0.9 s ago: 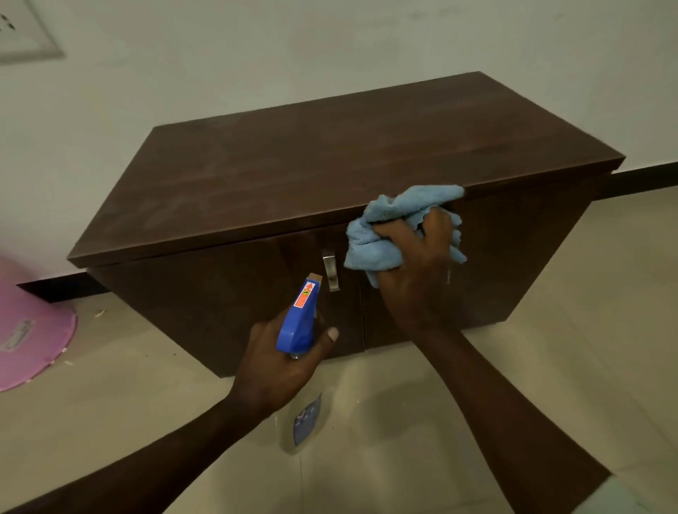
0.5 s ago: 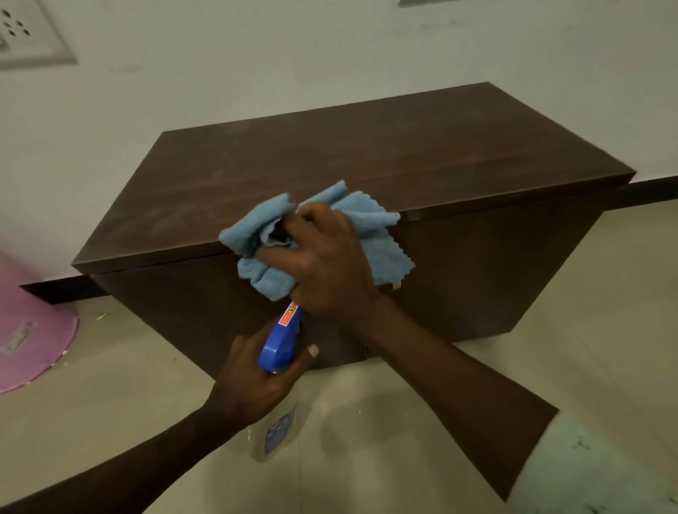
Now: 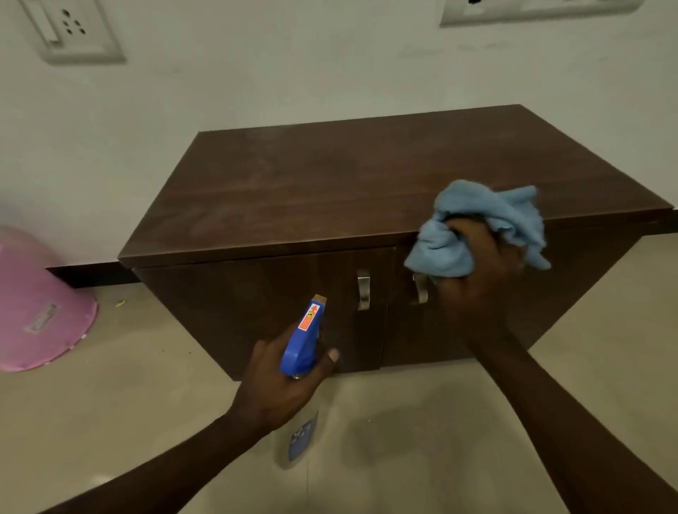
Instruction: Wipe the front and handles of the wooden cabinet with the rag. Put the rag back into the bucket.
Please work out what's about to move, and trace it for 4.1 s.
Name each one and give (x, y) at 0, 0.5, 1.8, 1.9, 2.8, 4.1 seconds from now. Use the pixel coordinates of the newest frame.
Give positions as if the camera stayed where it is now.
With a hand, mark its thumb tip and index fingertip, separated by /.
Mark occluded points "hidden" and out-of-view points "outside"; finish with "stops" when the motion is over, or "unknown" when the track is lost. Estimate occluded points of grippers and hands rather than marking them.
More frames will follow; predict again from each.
blue rag: (477, 227) (447, 240) hidden hidden outside outside
clear spray bottle with blue nozzle: (300, 378) (304, 395) hidden hidden outside outside
left hand: (333, 354)/(319, 356) (339, 376)/(323, 372) unknown
right hand: (436, 242)/(447, 218) (423, 247)/(445, 220) unknown

